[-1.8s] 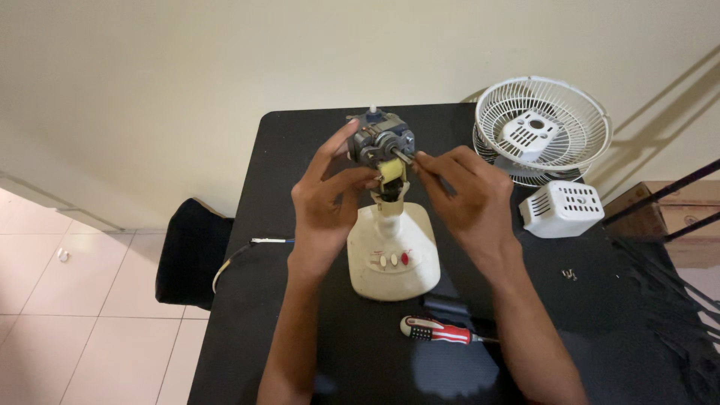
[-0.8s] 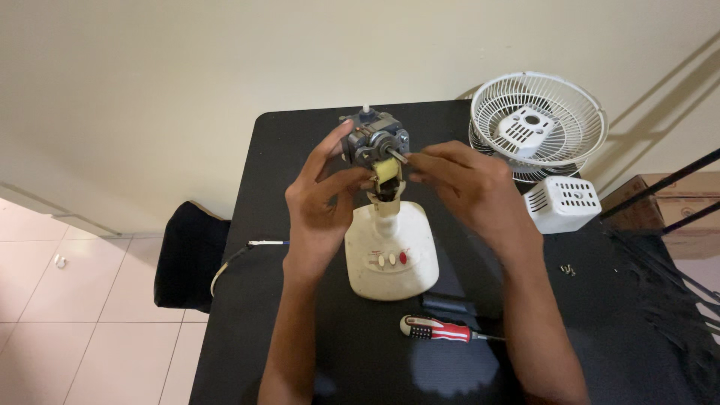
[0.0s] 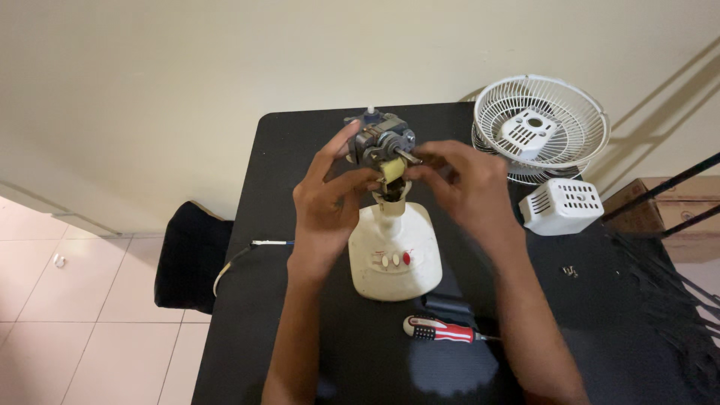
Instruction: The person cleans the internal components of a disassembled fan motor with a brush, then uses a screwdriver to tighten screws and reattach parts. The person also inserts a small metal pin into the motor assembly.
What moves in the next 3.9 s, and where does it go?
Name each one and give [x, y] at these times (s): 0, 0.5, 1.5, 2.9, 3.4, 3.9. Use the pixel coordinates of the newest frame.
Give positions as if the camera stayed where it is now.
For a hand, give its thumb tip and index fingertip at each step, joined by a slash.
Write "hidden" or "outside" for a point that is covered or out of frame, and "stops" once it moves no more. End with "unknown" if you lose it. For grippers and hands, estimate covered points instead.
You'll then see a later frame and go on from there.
left hand: [371, 180]/[375, 172] [366, 162]/[361, 155] [360, 156]/[359, 158] [360, 154]/[361, 152] [363, 155]/[362, 144] [363, 154]/[362, 153]
right hand: [424, 162]/[424, 151] [415, 133]/[389, 113] [402, 149]/[398, 110] [415, 178]/[406, 169] [396, 173]/[419, 159] [402, 169]/[415, 159]

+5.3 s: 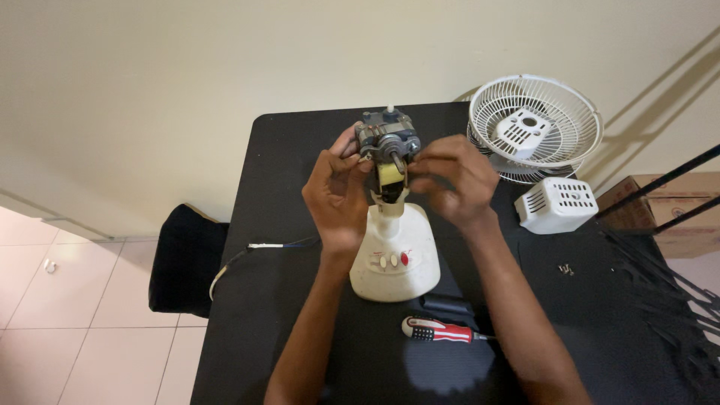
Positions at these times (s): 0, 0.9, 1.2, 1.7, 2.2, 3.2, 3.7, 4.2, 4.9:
left hand: [366, 157]/[359, 171] [367, 163]/[369, 161] [363, 162]/[366, 161] [371, 153]/[360, 166] [374, 159]/[366, 163] [364, 173]/[362, 153] [344, 167]/[351, 164] [367, 182]/[362, 184] [379, 188]/[373, 186]
right hand: [412, 176]/[417, 160] [424, 141]/[412, 119] [410, 161]/[416, 128] [428, 185]/[423, 125] [422, 166]/[415, 116] [418, 162]/[410, 120] stops

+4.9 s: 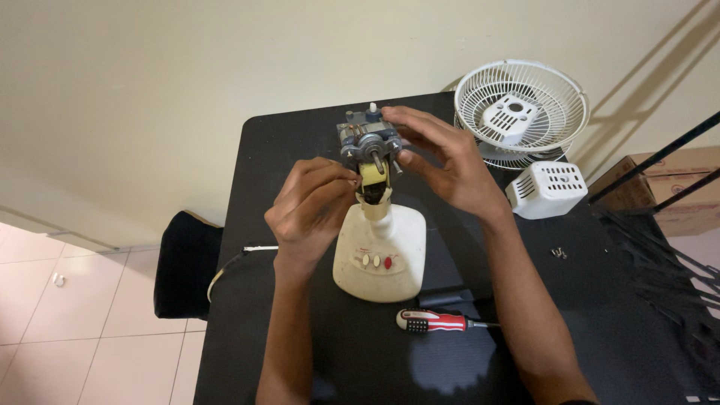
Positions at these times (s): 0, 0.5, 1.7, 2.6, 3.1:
left hand: [360, 183]/[351, 182] [348, 175]/[348, 179] [363, 173]/[343, 129] [354, 161]/[335, 125] [355, 156]/[329, 124]
right hand: [400, 158]/[388, 116] [400, 159]/[388, 117] [399, 161]/[387, 119] [394, 142]/[387, 106] [405, 163]/[409, 145]

